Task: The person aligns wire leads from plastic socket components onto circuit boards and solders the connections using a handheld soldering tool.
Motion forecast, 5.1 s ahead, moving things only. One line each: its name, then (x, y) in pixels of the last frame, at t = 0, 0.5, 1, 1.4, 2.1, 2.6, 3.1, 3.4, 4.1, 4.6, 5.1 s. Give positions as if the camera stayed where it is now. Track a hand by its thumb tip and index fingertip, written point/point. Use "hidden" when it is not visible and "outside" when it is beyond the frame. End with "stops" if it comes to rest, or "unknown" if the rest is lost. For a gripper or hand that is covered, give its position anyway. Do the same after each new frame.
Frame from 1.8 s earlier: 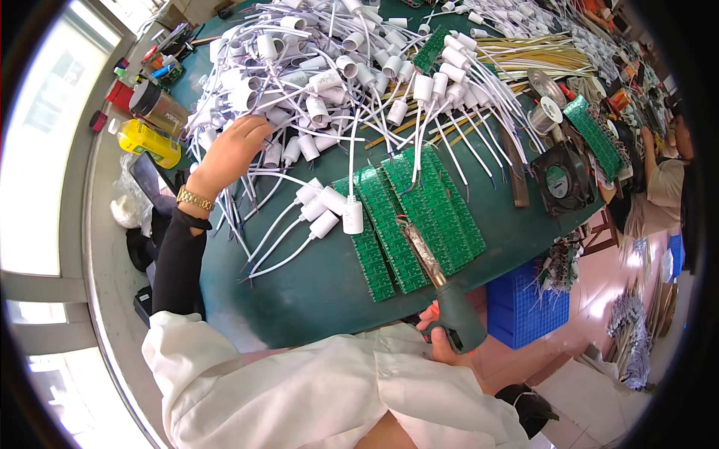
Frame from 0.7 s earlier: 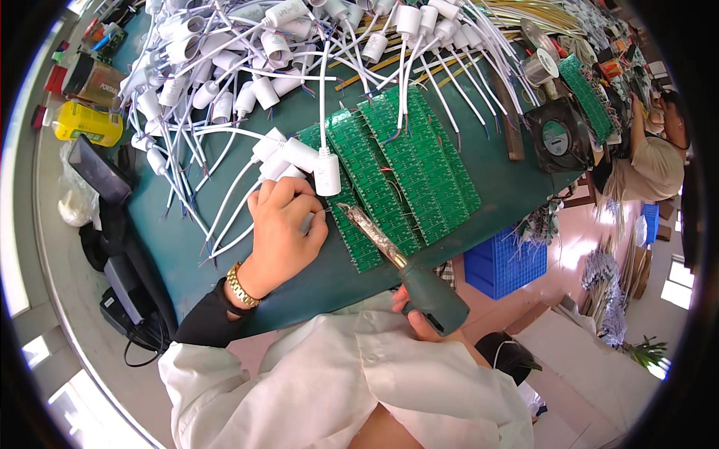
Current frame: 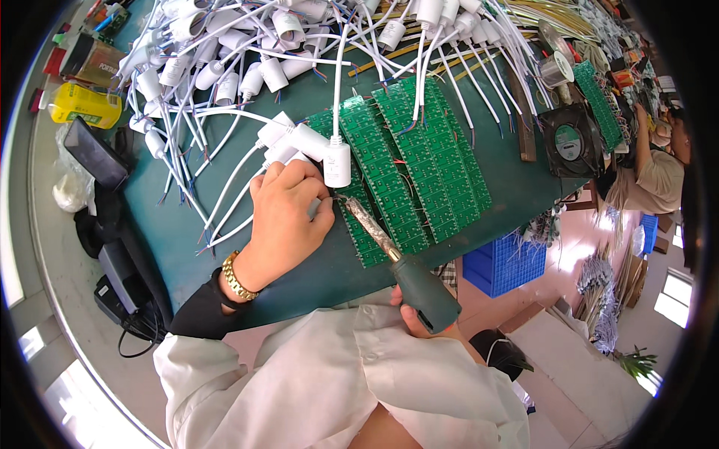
soldering gun with dark green handle: (413, 281) (418, 284) (421, 288) (417, 287) (440, 290) (450, 284) (465, 278) (465, 274) (462, 282) (451, 284) (435, 285)
white lamp socket with cable: hidden hidden hidden hidden hidden hidden hidden hidden (75, 126) (197, 173) (273, 201)
left hand: (320, 202)/(322, 199) (322, 204)/(322, 200) (322, 204)/(321, 201) (322, 204)/(322, 201) (322, 203)/(321, 200) (322, 205)/(320, 202) (333, 194)/(333, 188) (284, 82)/(292, 60) (21, 155)/(83, 73) (346, 229)/(350, 217) (329, 209)/(331, 203)
right hand: (401, 309)/(399, 291) (404, 310)/(402, 297) (405, 294)/(405, 288) (406, 301)/(401, 296) (419, 318)/(414, 288) (417, 314)/(417, 286) (434, 308)/(431, 276) (438, 304)/(431, 276) (433, 311)/(433, 274) (419, 298)/(420, 281) (422, 308)/(418, 278)

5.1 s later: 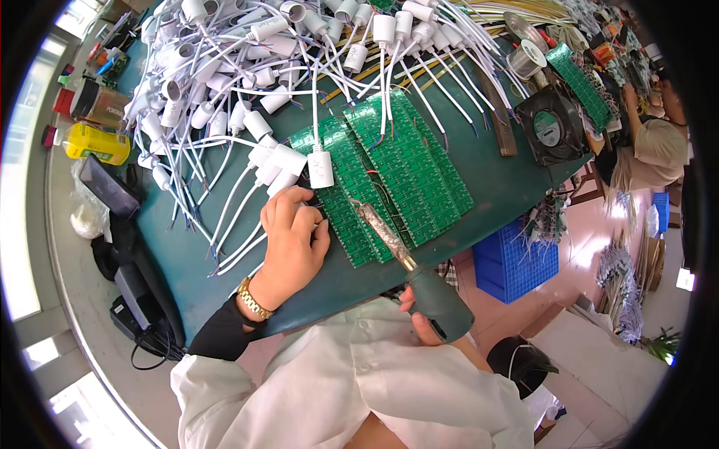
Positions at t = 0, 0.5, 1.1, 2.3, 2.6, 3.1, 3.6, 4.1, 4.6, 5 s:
soldering gun with dark green handle: (429, 291) (420, 298) (414, 295) (419, 306) (451, 296) (446, 302) (430, 296) (414, 290) (434, 295) (439, 293)
white lamp socket with cable: (257, 217) (303, 232) (312, 236) (321, 234) (316, 235) (316, 234) (312, 234) (306, 207) hidden hidden
right hand: (417, 314)/(413, 285) (417, 299)/(410, 287) (400, 322)/(401, 296) (410, 346)/(411, 337) (413, 315)/(413, 288) (411, 323)/(411, 305) (414, 309)/(411, 308) (401, 314)/(400, 307) (410, 315)/(408, 299) (406, 323)/(406, 301)

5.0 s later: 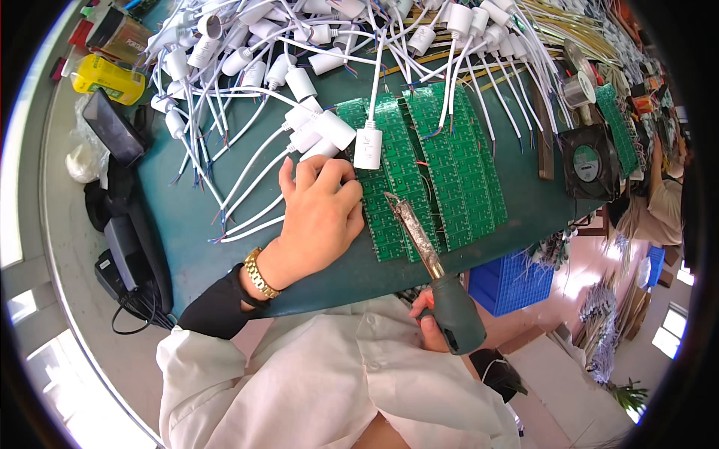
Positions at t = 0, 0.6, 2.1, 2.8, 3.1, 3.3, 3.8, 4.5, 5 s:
soldering gun with dark green handle: (449, 299) (448, 295) (460, 298) (464, 309) (455, 315) (450, 313) (427, 306) stops
white lamp socket with cable: hidden hidden (234, 35) (338, 223) (335, 227) (334, 228) hidden hidden hidden
right hand: (411, 323)/(416, 301) (415, 318)/(417, 301) (429, 318)/(433, 314) (425, 320)/(432, 304) (417, 327)/(429, 308) (420, 325)/(427, 309) (411, 308)/(409, 303) (397, 321)/(403, 304) (400, 328)/(406, 302)

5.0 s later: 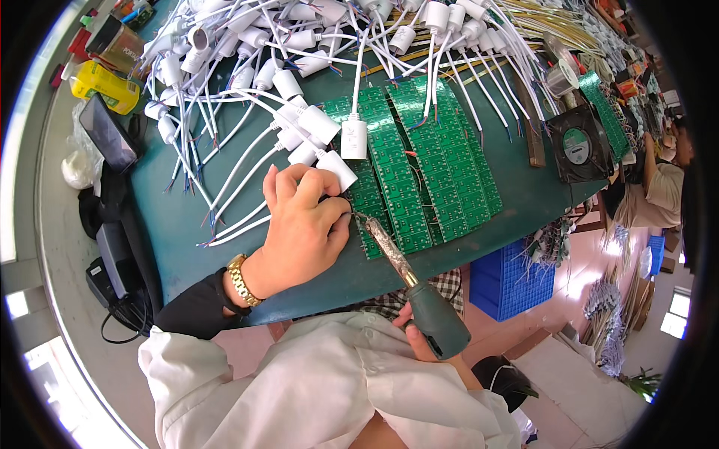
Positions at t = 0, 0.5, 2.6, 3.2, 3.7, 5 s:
soldering gun with dark green handle: (427, 304) (443, 310) (427, 308) (434, 315) (441, 315) (455, 304)
left hand: (338, 219)/(340, 214) (337, 220)/(345, 212) (339, 222)/(343, 216) (336, 222)/(343, 216) (337, 220)/(345, 214) (216, 128)/(204, 124)
right hand: (400, 331)/(405, 305) (416, 333)/(414, 313) (403, 328)/(406, 317) (405, 331)/(408, 322) (415, 327)/(414, 309) (425, 326)/(429, 306)

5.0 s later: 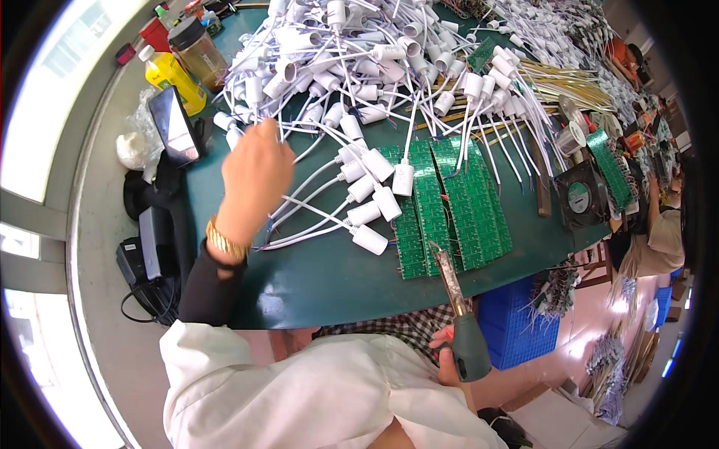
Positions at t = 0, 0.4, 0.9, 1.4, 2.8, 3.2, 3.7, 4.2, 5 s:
soldering gun with dark green handle: (466, 331) (461, 330) (472, 332) (447, 340) (439, 344) (435, 345) (447, 342) (438, 338) (434, 341)
white lamp socket with cable: hidden (203, 53) (336, 262) (333, 250) (370, 264) stops
left hand: (284, 151)/(275, 145) (208, 110)/(215, 110) (308, 268)/(327, 246) (338, 261)/(350, 252) (379, 259)/(384, 256) stops
right hand: (438, 349)/(443, 332) (436, 348)/(441, 335) (446, 346)/(453, 323) (426, 341)/(430, 333) (421, 360)/(421, 348) (413, 363)/(418, 350) (430, 355)/(426, 344) (416, 357)/(419, 346) (409, 367)/(417, 352)

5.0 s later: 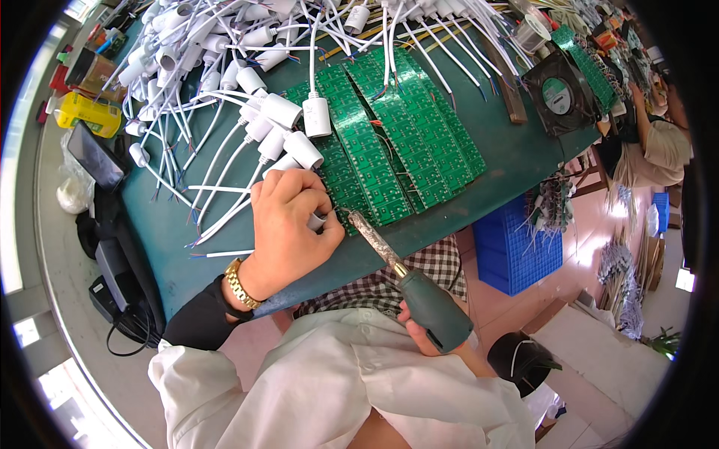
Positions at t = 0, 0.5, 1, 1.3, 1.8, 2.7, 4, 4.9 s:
soldering gun with dark green handle: (421, 293) (440, 297) (439, 294) (446, 289) (449, 291) (438, 291) (434, 302) (449, 308)
white lamp socket with cable: (316, 222) (317, 222) (319, 223) (316, 224) (310, 225) (310, 225) (325, 243) hidden
white lamp socket with cable: (250, 81) (250, 81) (250, 81) (250, 81) (255, 82) (260, 45) stops
left hand: (326, 214)/(324, 212) (326, 215)/(324, 213) (324, 216)/(325, 212) (336, 220)/(332, 205) (237, 86)/(258, 65) (309, 292)/(313, 276) (328, 231)/(331, 229) (329, 232)/(332, 228)
right hand: (400, 327)/(404, 308) (412, 327)/(413, 299) (416, 319)/(415, 294) (421, 321)/(420, 289) (427, 314)/(428, 290) (418, 312)/(419, 289) (412, 332)/(411, 312) (419, 328)/(418, 310)

